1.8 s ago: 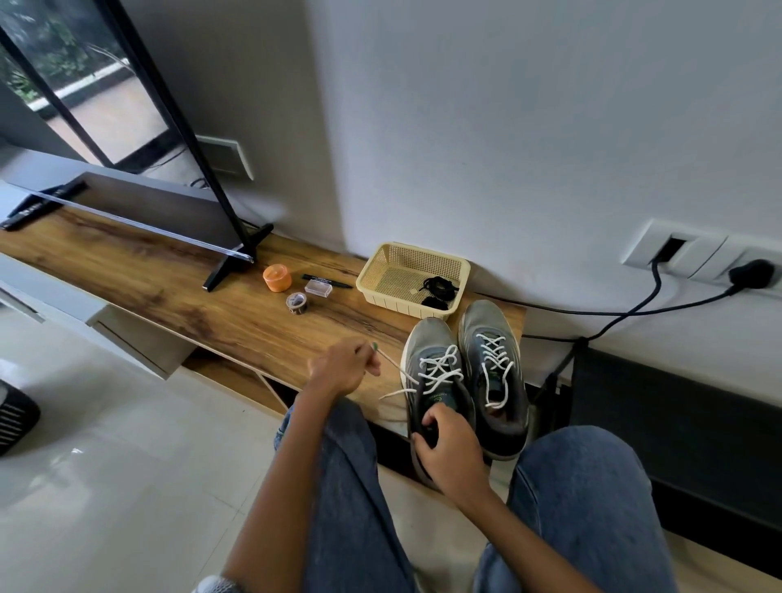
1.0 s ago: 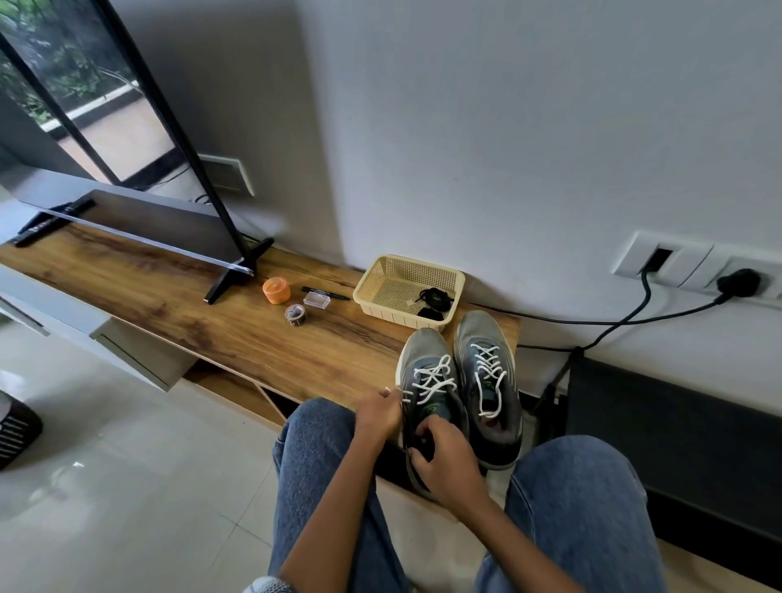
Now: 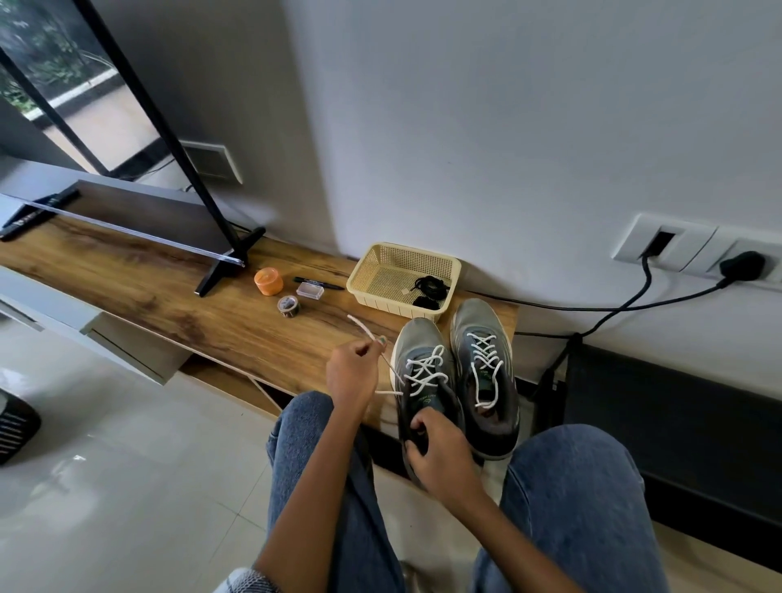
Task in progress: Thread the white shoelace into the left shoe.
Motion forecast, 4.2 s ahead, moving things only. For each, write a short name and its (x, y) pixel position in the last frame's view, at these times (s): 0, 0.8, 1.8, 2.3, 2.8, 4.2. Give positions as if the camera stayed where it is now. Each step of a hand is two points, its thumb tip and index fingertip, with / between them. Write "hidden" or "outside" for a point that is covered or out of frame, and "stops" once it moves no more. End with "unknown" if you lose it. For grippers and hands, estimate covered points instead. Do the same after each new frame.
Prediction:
left hand: (380, 336)/(382, 356) (435, 387)/(434, 383) (440, 397)/(441, 409) (434, 392)/(441, 406) (439, 398)/(434, 398) (439, 400)/(437, 387)
right hand: (407, 442)/(412, 431) (454, 391)/(454, 391) (451, 395)/(452, 388) (450, 397)/(449, 393) (451, 398)/(450, 393) (456, 387)/(450, 392)

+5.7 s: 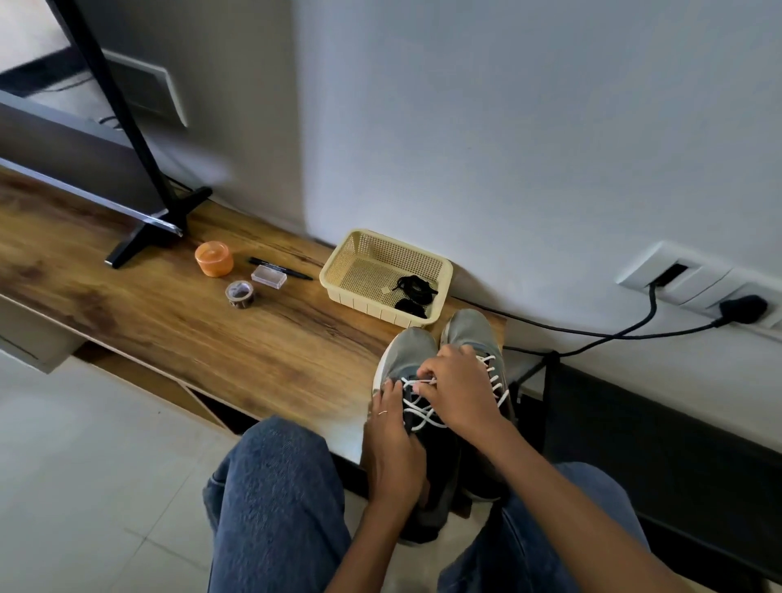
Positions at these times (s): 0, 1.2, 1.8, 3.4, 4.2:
white shoelace: (419, 403) (411, 399) (417, 394) (410, 390) (419, 400)
left hand: (391, 435)/(393, 376) (396, 425)/(387, 376) (394, 422)/(383, 376) (399, 419)/(389, 381) (405, 428)/(392, 382)
right hand: (410, 373)/(414, 368) (405, 374)/(414, 389) (419, 407)/(419, 415) (405, 382)/(410, 391) (426, 405)/(423, 410)

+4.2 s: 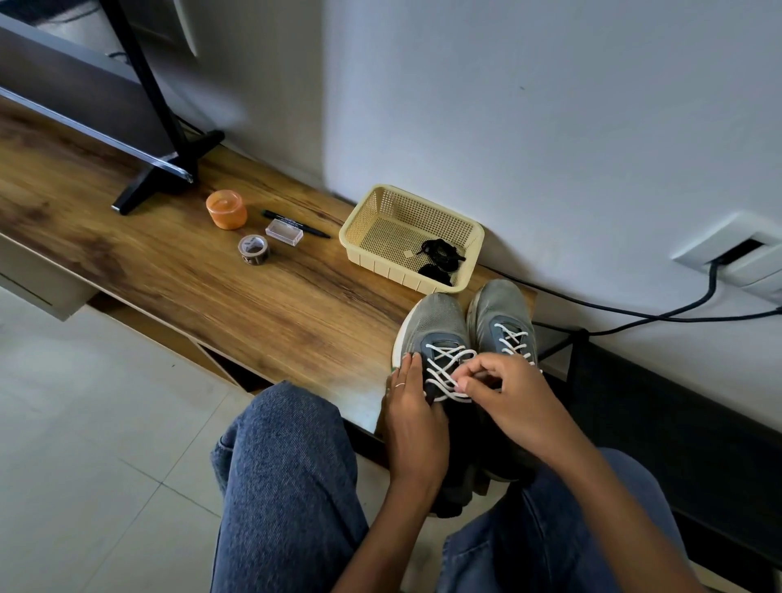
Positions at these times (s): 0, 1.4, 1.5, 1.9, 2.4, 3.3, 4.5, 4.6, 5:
white shoelace: (446, 373) (430, 350) (431, 351) (445, 366) (444, 367) (445, 376) stops
right hand: (454, 379)/(450, 385) (424, 349)/(426, 358) (427, 360)/(425, 373) (433, 393)/(434, 403) (445, 381)/(440, 391) (481, 382)/(472, 381) (487, 384)/(470, 376) (479, 378)/(464, 374) (480, 368)/(479, 381)

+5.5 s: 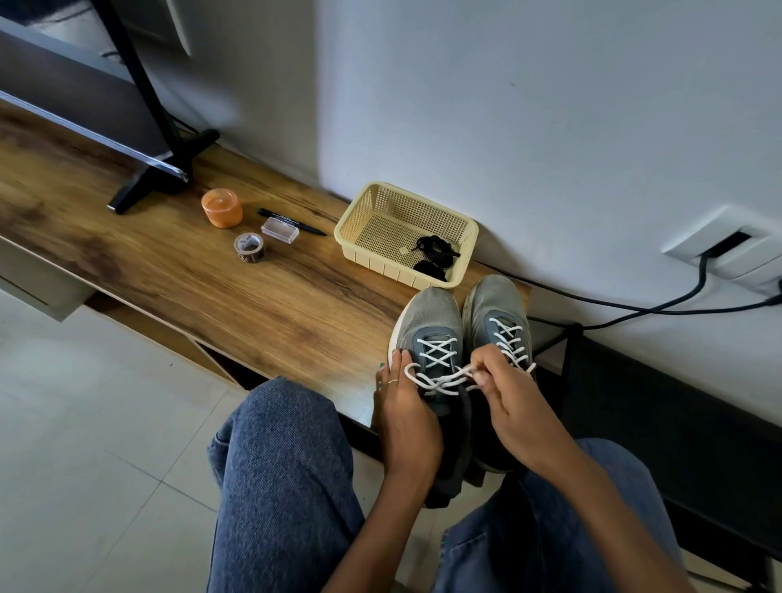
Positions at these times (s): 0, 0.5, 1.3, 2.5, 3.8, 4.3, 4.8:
left hand: (404, 393)/(406, 350) (417, 398)/(410, 352) (415, 383)/(413, 347) (405, 396)/(404, 350) (417, 396)/(407, 351) (427, 388)/(414, 353) (426, 388)/(416, 354)
right hand: (476, 372)/(473, 382) (501, 362)/(493, 351) (441, 361)/(432, 371) (437, 359)/(445, 375) (474, 329)/(466, 324) (445, 420)/(448, 395) (474, 406)/(470, 409)

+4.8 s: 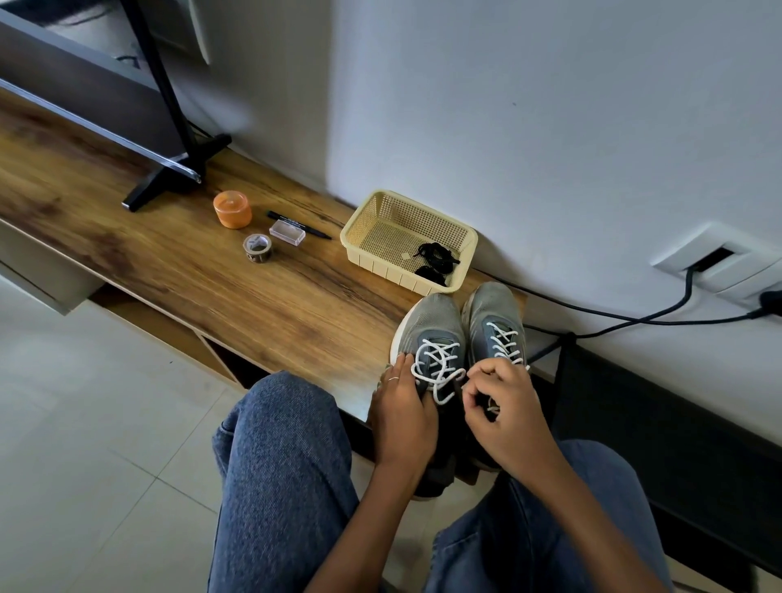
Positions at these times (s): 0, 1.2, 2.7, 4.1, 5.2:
left hand: (426, 387)/(416, 354) (415, 391)/(414, 354) (429, 393)/(410, 349) (353, 354)/(364, 355) (429, 397)/(415, 395)
right hand: (471, 404)/(467, 406) (466, 392)/(460, 411) (471, 387)/(478, 387) (469, 404)/(490, 375) (473, 412)/(474, 411)

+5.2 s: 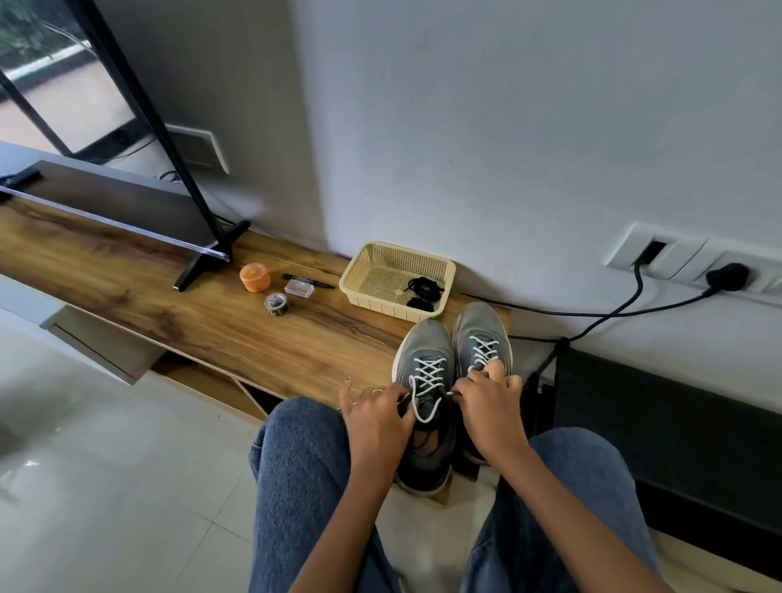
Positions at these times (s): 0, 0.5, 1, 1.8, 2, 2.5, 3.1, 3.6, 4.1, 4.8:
white shoelace: (428, 381) (428, 377) (429, 378) (429, 377) (429, 377) (432, 381) (439, 384) (444, 382) (451, 382) (445, 378)
left hand: (417, 403)/(407, 403) (411, 406)/(402, 412) (403, 388)/(404, 389) (401, 391)/(397, 397) (398, 384)/(393, 392) (421, 391)/(426, 403) (447, 379)/(448, 359) (459, 355)/(466, 346) (468, 348)/(470, 337) (457, 338)/(458, 330)
right hand: (458, 411)/(456, 409) (553, 368)/(541, 372) (460, 387)/(455, 374) (463, 392)/(463, 401) (468, 391)/(470, 405) (460, 412)/(456, 409) (454, 381)/(449, 368) (461, 357)/(456, 361) (474, 356)/(462, 350) (481, 379)/(467, 342)

